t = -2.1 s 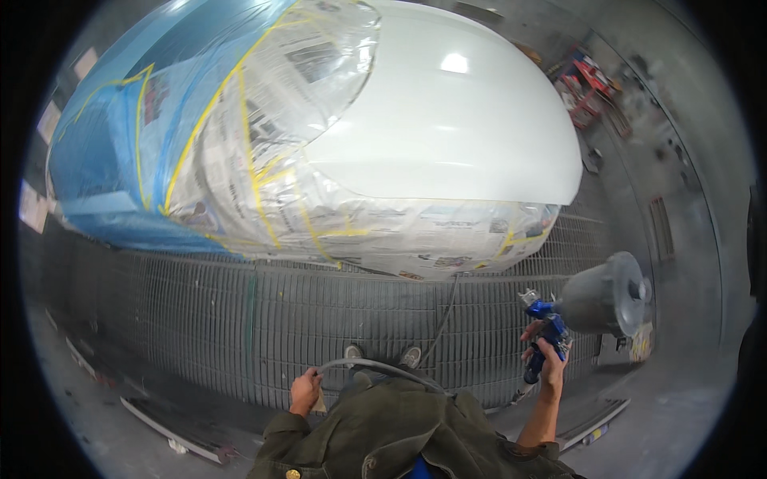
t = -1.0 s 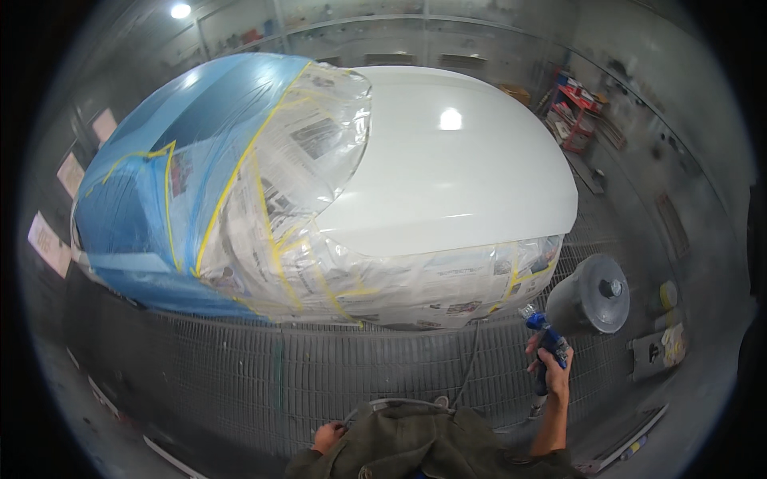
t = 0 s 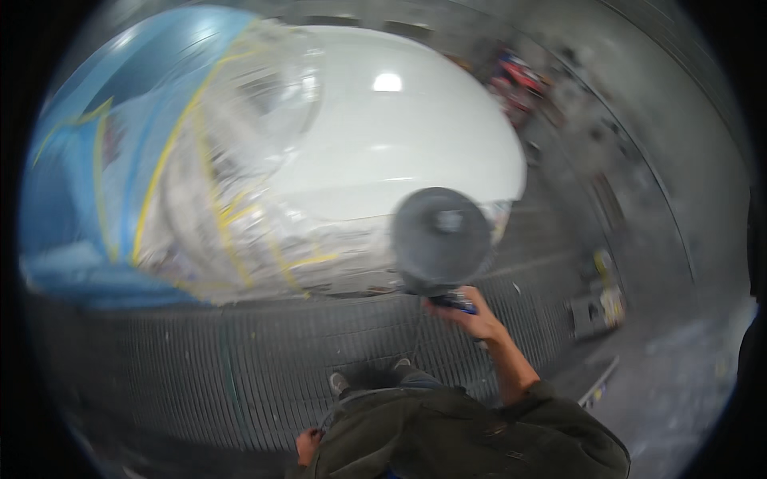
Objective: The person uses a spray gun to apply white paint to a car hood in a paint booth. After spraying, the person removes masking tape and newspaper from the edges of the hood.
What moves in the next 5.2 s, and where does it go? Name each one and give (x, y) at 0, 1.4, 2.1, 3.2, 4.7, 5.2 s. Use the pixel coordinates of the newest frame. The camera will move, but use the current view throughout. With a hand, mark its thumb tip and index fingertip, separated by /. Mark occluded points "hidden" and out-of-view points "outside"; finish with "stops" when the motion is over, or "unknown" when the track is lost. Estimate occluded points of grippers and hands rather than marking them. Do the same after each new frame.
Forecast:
blue spray gun with gray paint cup: (445, 285) (540, 262) (560, 274) (598, 207) (526, 70) (493, 46)
gray air hose: (419, 335) (437, 369) (458, 364) (583, 269) (528, 109) (501, 80)
left hand: (322, 429)/(319, 428) (390, 418)/(384, 419) (391, 413)/(384, 414) (495, 321)/(485, 325) (525, 155)/(523, 160) (515, 125)/(514, 129)
right hand: (440, 310)/(434, 302) (541, 277)/(528, 270) (561, 288)/(551, 279) (601, 214)/(594, 207) (530, 73)/(526, 73) (498, 48)/(494, 50)

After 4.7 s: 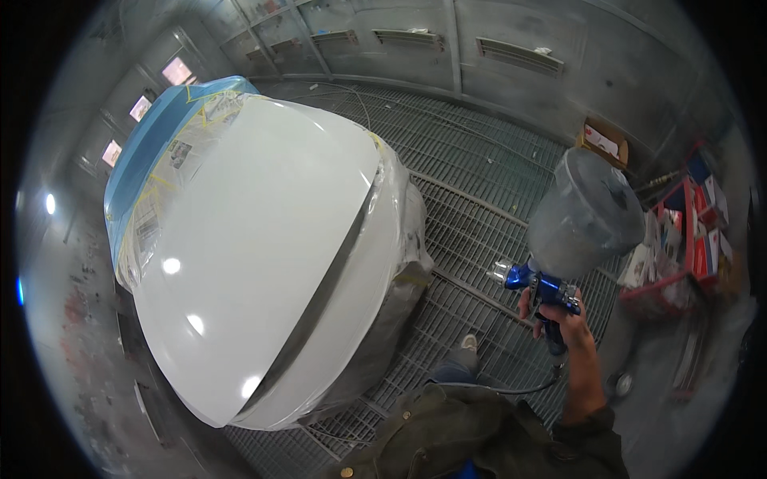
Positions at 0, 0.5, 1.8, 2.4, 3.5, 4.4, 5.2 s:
blue spray gun with gray paint cup: (548, 278) (540, 116) (423, 67) (411, 60) (430, 38) (349, 29) (296, 43)
gray air hose: (479, 386) (539, 240) (480, 135) (470, 105) (483, 73) (415, 56) (358, 58)
left hand: (394, 431)/(390, 430) (472, 371)/(466, 375) (538, 204)/(538, 211) (533, 159)/(531, 165) (537, 121)/(537, 126) (454, 86)/(456, 89) (402, 77)/(405, 79)
right hand: (544, 310)/(530, 296) (549, 128)/(536, 130) (432, 65)/(422, 74) (420, 58)/(412, 66) (439, 37)/(431, 41) (356, 26)/(349, 33) (302, 40)/(299, 48)

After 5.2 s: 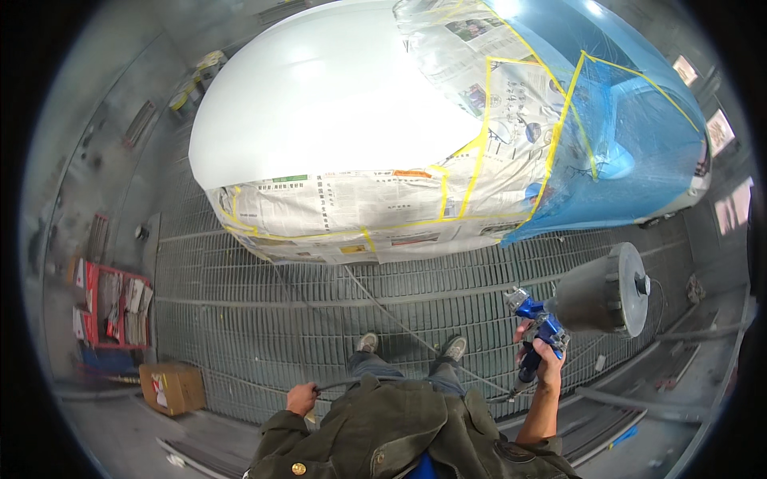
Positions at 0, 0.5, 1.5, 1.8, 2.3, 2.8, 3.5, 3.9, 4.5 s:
blue spray gun with gray paint cup: (549, 321) (613, 281) (586, 206) (564, 143) (589, 165) (652, 278) (640, 289) (547, 221) (365, 152)
gray air hose: (366, 380) (457, 380) (444, 330) (426, 304) (429, 306) (488, 327) (414, 333) (320, 360) (205, 301)
yellow wiping cloth: hidden hidden (402, 404) (392, 397) (385, 395) (374, 397) (358, 401) (285, 416) (195, 372)
left hand: (319, 393)/(315, 391) (388, 416)/(386, 410) (405, 378)/(404, 377) (392, 372)/(389, 370) (385, 368)/(383, 367) (384, 366)/(378, 363) (356, 374)/(351, 371) (272, 394)/(269, 389) (182, 355)/(180, 349)
right hand: (537, 341)/(533, 319) (609, 297)/(599, 285) (586, 225)/(573, 220) (564, 158)/(550, 160) (592, 180)/(574, 179) (639, 286)/(637, 278) (635, 295)/(625, 290) (538, 238)/(527, 238) (351, 172)/(357, 167)

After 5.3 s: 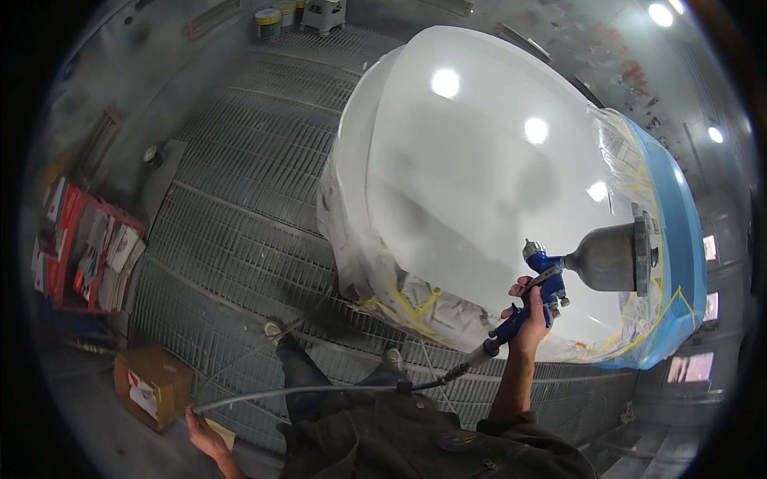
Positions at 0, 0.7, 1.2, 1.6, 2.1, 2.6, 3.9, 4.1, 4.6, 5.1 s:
blue spray gun with gray paint cup: (554, 273) (438, 187) (376, 45) (379, 20) (392, 5) outside (516, 12) (527, 15) (533, 15) (546, 34)
gray air hose: (294, 390) (158, 176) (206, 111) (241, 66) (288, 10) outside outside (471, 8) (508, 20) (534, 39)
yellow wiping cloth: (222, 435) (105, 224) (130, 187) (175, 101) (230, 35) (281, 16) (425, 4) (439, 11) (496, 28) (531, 47)
left hand: (196, 416)/(188, 405) (84, 196)/(83, 190) (124, 159)/(124, 156) (173, 111)/(172, 113) (239, 24)/(237, 26) (289, 9)/(286, 11) (432, 8)/(430, 8) (447, 17)/(444, 17) (502, 34)/(502, 36) (535, 55)/(536, 57)
right hand: (535, 287)/(531, 277) (407, 186)/(418, 186) (355, 48)/(360, 53) (367, 21)/(370, 25) (384, 7)/(387, 11) outside (512, 12)/(514, 16) (524, 15)/(526, 19) (531, 17)/(532, 21) (543, 35)/(545, 38)

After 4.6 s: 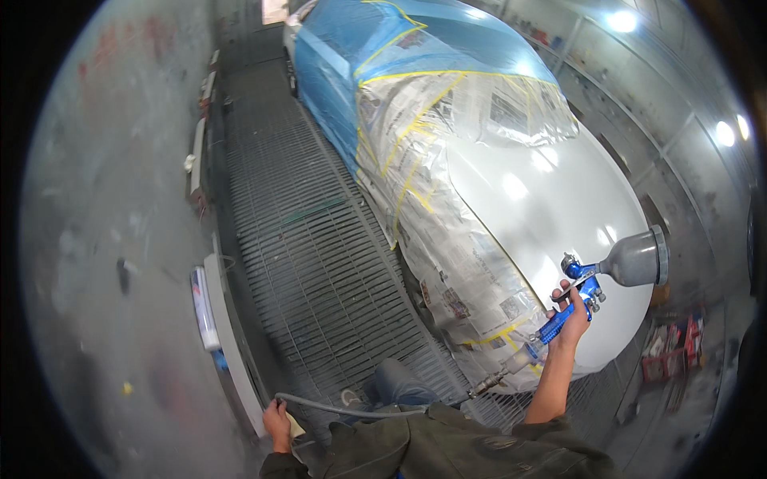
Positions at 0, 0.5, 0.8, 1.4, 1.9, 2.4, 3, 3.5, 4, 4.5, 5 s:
blue spray gun with gray paint cup: (588, 279) (544, 221) (510, 218) (471, 227) (462, 222) (456, 248) (423, 356) (423, 364) (410, 337) (410, 332) hidden
gray air hose: (360, 413) (352, 339) (346, 320) (341, 226) (340, 208) (331, 216) (360, 282) (394, 276) (357, 253) (353, 256) (372, 238)
yellow wiping cloth: (294, 426) (281, 318) (291, 298) (316, 147) (389, 60) stops
left hand: (283, 403)/(280, 401) (287, 297)/(284, 294) (309, 288)/(307, 286) (319, 137)/(315, 139) (399, 76)/(398, 63) (394, 81)/(396, 68) (343, 191)/(353, 186) (353, 247)/(361, 241) (354, 252)/(356, 244) (357, 253)/(361, 248) (421, 227)/(433, 218)
right hand: (574, 288)/(573, 280) (529, 251)/(532, 244) (498, 264)/(497, 262) (464, 280)/(474, 284) (446, 280)/(461, 285) (446, 301)/(459, 305) (411, 360)/(412, 371) (422, 360)/(415, 374) (401, 327)/(404, 344) (399, 328)/(405, 343) (422, 277)/(428, 273)

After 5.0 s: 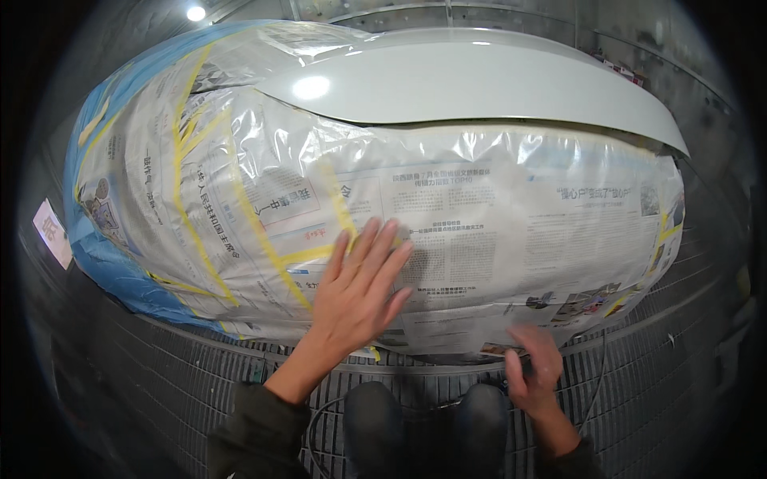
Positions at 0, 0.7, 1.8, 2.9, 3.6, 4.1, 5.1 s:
left hand: (400, 292)/(404, 247) (383, 295)/(388, 253) (255, 222)/(259, 168) (215, 146)/(226, 119) (238, 249)/(259, 204) (421, 259)/(451, 230) (439, 241)/(467, 199)
right hand: (512, 351)/(516, 333) (481, 291)/(481, 245) (492, 447)/(492, 409) outside/(357, 477) outside/(368, 469) (503, 251)/(515, 238) (500, 197)/(517, 161)

